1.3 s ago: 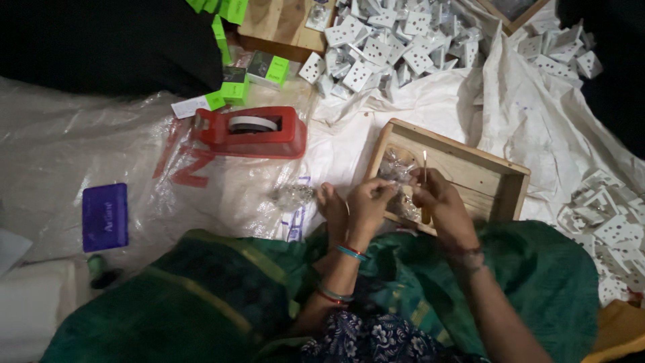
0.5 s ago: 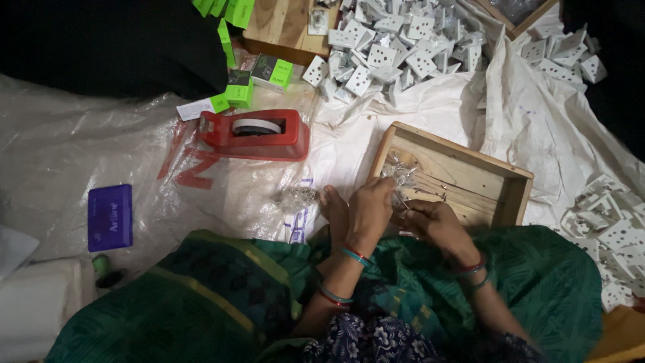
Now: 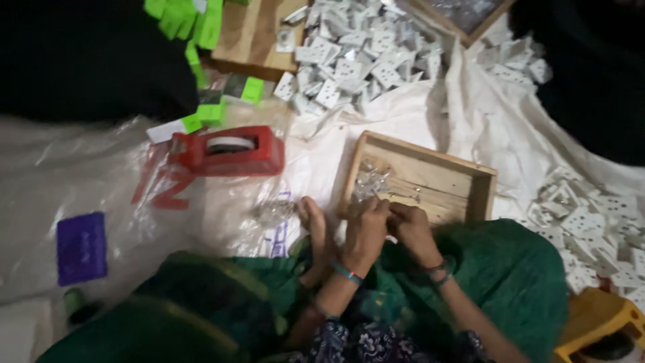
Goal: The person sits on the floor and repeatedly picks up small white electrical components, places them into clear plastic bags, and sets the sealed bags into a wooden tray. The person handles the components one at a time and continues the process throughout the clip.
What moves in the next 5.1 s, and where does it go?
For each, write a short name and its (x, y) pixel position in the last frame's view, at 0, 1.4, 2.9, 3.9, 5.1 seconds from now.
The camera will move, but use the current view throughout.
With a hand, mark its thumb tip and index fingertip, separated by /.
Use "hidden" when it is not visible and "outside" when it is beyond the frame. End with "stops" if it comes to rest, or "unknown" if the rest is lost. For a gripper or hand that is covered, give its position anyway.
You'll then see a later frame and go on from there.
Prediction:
left hand: (385, 213)/(387, 206) (389, 203)/(392, 202) (332, 196)/(349, 187) (375, 203)/(369, 190) (363, 186)/(358, 185)
right hand: (389, 213)/(384, 212) (397, 199)/(391, 203) (391, 198)/(400, 198) (381, 200)/(379, 198) unknown

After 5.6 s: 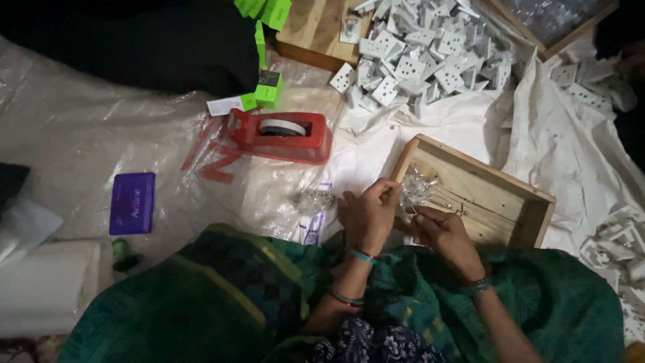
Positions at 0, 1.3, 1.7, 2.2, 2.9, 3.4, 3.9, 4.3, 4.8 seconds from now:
small screwdriver: (416, 214) (411, 221) (415, 223) (415, 225) (416, 214) (457, 193) (432, 203) (492, 196) (512, 199)
small clear plastic packet: (402, 200) (400, 209) (402, 208) (408, 210) (412, 211) (425, 212) (425, 212) (456, 223) (421, 214)
left hand: (399, 187)/(396, 188) (393, 202)/(392, 200) (393, 200)/(392, 198) (400, 206)/(403, 201) (411, 205)/(408, 204) (427, 210)/(428, 209) (421, 209)/(421, 209) (445, 224)/(442, 222) (421, 205)/(420, 208)
right hand: (419, 216)/(408, 211) (414, 228)/(406, 220) (419, 230)/(413, 223) (416, 232)/(412, 224) (415, 216)/(412, 208) (454, 195)/(448, 193) (429, 209)/(428, 214) (481, 195)/(480, 203) (490, 200)/(492, 202)

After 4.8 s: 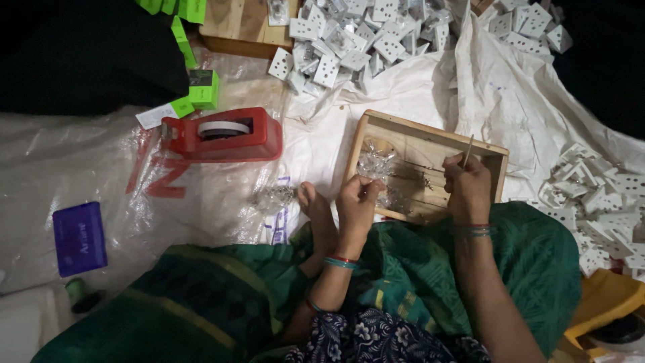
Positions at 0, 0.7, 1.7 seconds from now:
small screwdriver: (467, 158) hidden (395, 169)
left hand: (379, 183)/(379, 185) (371, 179)/(376, 197) (360, 180)/(363, 170)
right hand: (446, 164)/(448, 166) (385, 198)/(382, 197) (385, 178)/(385, 176)

